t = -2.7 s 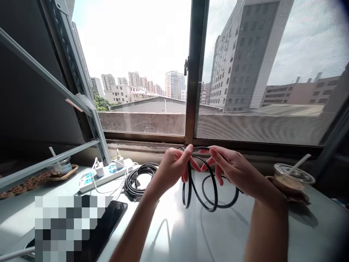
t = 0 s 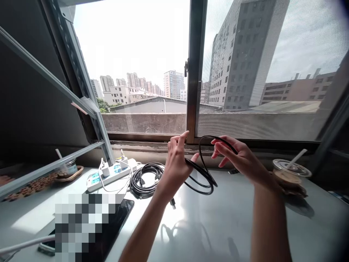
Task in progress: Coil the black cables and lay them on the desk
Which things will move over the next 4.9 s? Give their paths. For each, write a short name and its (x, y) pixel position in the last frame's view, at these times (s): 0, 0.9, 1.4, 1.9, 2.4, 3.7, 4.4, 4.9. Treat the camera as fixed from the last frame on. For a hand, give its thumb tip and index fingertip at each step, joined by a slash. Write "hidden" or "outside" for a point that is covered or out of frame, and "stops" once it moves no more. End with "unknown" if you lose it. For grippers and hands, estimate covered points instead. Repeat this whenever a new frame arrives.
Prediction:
black HDMI cable: (203, 167) (219, 163) (203, 153) (201, 142) (201, 151) (210, 157) (193, 180) (193, 183)
left hand: (196, 154)/(189, 133) (209, 153)/(206, 157) (195, 141)/(181, 164) (190, 140)/(180, 160) (183, 134)/(174, 156) (197, 156)/(195, 153) (188, 175)/(183, 178) (188, 172)/(184, 171)
right hand: (214, 147)/(211, 146) (218, 146)/(219, 137) (209, 140)/(207, 137) (208, 138)/(207, 138) (208, 152)/(194, 154) (219, 132)/(215, 133) (193, 167)/(194, 165) (192, 169)/(193, 167)

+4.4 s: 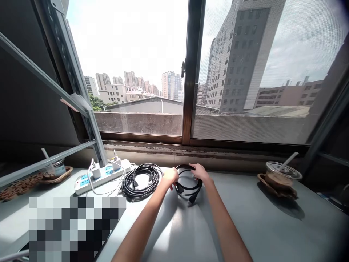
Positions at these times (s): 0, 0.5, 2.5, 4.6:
black HDMI cable: (142, 181) (142, 181) (153, 190) (136, 181)
left hand: (182, 178)/(178, 180) (183, 174)/(179, 172) (175, 166)/(170, 167) (155, 136)/(157, 129)
right hand: (188, 169)/(189, 167) (187, 171)/(188, 169) (251, 142)/(245, 138) (199, 145)/(200, 149)

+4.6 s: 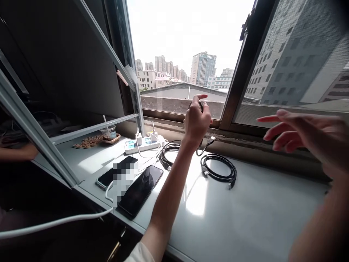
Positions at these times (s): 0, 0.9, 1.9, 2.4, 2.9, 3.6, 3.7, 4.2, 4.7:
black HDMI cable: (201, 135) (242, 140) (224, 148) (229, 154) (248, 160) (303, 170) (281, 165) (256, 147) (253, 147)
left hand: (205, 103)/(207, 97) (238, 102)/(237, 88) (251, 103)/(248, 98) (257, 102)/(263, 93) unknown
right hand: (277, 112)/(262, 123) (295, 97)/(270, 107) unknown

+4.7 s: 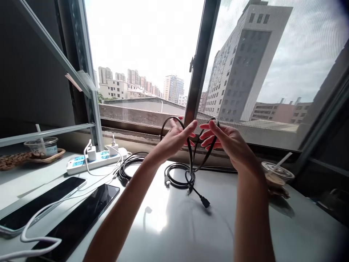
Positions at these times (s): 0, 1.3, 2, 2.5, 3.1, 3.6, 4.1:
black HDMI cable: (195, 153) (174, 146) (190, 140) (191, 146) (208, 137) (195, 135) (184, 143)
left hand: (197, 121)/(188, 119) (191, 123)/(181, 109) (187, 122)/(177, 111) (222, 138)/(224, 122) (176, 108)/(186, 106) (183, 111)/(193, 112) (183, 115)/(193, 115)
right hand: (208, 122)/(199, 129) (176, 150)/(181, 159) (222, 119)/(220, 121) (209, 123)/(209, 124) (262, 121)/(254, 123) (234, 117)/(230, 120) (203, 121)/(201, 123)

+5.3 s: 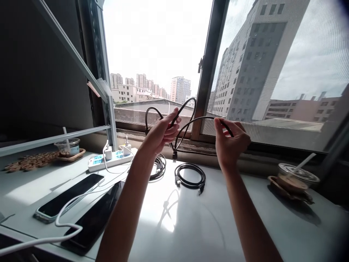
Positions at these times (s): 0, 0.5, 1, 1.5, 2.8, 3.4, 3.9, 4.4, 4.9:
black HDMI cable: (184, 127) (200, 138) (213, 151) (199, 168) (172, 149) (185, 140) (203, 210) (281, 249) (280, 219)
left hand: (178, 109)/(182, 123) (195, 120)/(191, 131) (185, 121)/(190, 131) (164, 113)/(170, 127) (174, 109)/(173, 112) (214, 210)/(222, 212) unknown
right hand: (217, 119)/(217, 120) (223, 120)/(222, 120) (271, 114)/(259, 120) (252, 121)/(246, 131) unknown

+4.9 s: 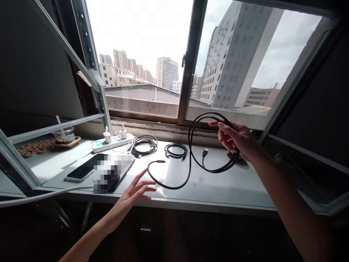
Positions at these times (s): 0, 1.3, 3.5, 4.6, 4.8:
black HDMI cable: (206, 149) (198, 128) (203, 140) (196, 164) (211, 156)
left hand: (149, 182)/(151, 170) (181, 127)/(179, 119) (216, 141)/(209, 140) (174, 146)/(173, 150) (171, 170)/(174, 173)
right hand: (218, 124)/(210, 125) (208, 108)/(201, 110) (208, 117)/(200, 122) (200, 136)/(198, 135) (223, 128)/(218, 125)

